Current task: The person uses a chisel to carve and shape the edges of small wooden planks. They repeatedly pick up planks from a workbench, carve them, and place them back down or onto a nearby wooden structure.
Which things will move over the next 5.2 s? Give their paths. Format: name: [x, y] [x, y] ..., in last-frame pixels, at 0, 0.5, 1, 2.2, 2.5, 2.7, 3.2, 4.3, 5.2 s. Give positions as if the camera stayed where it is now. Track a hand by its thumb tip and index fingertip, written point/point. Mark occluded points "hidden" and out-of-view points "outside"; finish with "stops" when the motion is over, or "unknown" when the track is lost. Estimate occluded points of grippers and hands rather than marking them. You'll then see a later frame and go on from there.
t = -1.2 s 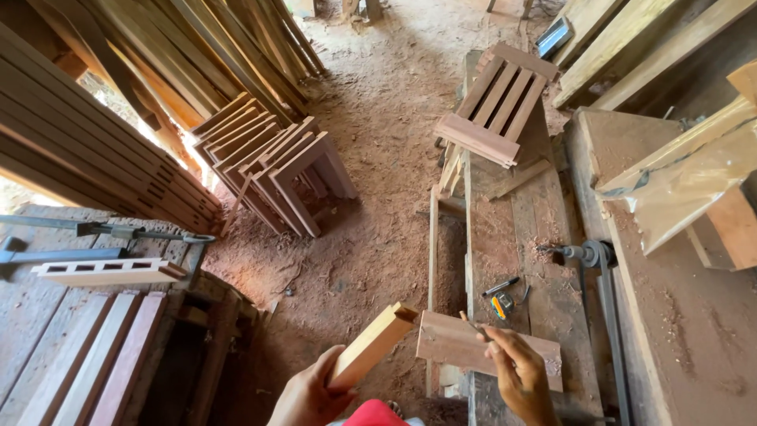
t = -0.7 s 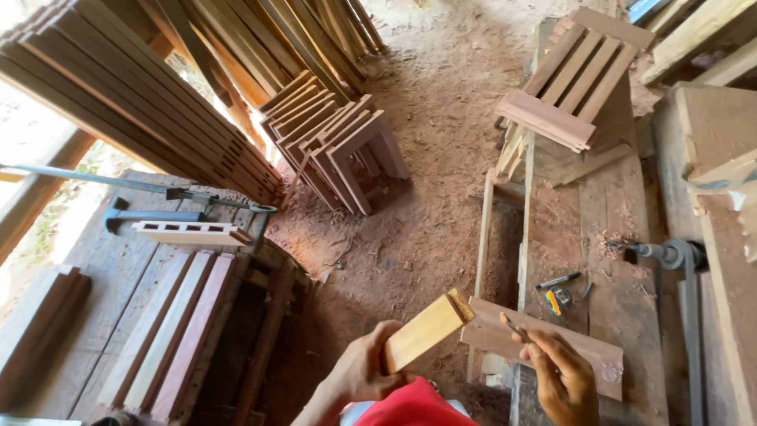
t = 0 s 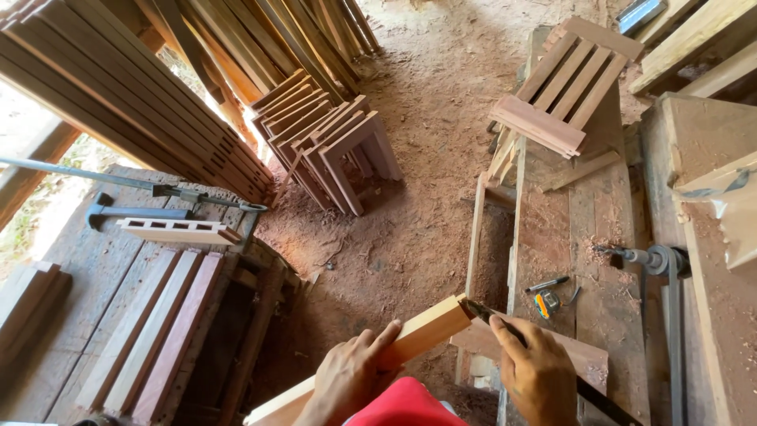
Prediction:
light wooden plank with tenon ends: [373, 359] [382, 353] [380, 329] [410, 181] [437, 163] [464, 142] [494, 108] [496, 61] [512, 53]
flat metal chisel: [538, 357] [530, 352] [525, 319] [524, 215] [536, 170] [540, 152] [585, 117] [567, 110] [581, 149]
left hand: [401, 364]/[395, 318] [406, 355]/[399, 316] [395, 333]/[393, 300] [416, 194]/[417, 157] [442, 179]/[446, 140] [467, 157]/[467, 121] [496, 122]/[504, 88] [496, 72]/[496, 48] [510, 68]/[517, 39]
right hand: [506, 343]/[497, 316] [505, 341]/[499, 314] [531, 326]/[521, 305] [525, 223]/[524, 202] [537, 176]/[534, 158] [545, 157]/[539, 146] [588, 125]/[590, 108] [568, 112]/[565, 107] [583, 147]/[576, 147]

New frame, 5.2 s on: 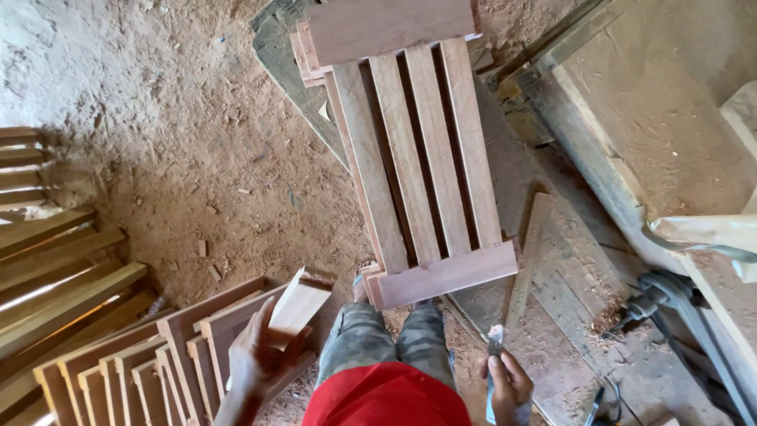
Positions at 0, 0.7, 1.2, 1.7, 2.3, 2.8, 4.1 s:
light wooden plank with tenon ends: [287, 322] outside outside outside outside outside outside
flat metal chisel: [493, 369] [524, 346] [520, 362] [535, 381] [540, 392] [516, 372] outside
left hand: [307, 335]/[271, 295] outside/[283, 423] outside outside outside outside outside
right hand: [493, 361]/[483, 357] [508, 327]/[518, 310] [508, 341]/[514, 333] [517, 365]/[522, 337] [524, 380]/[529, 344] [508, 349]/[511, 327] outside

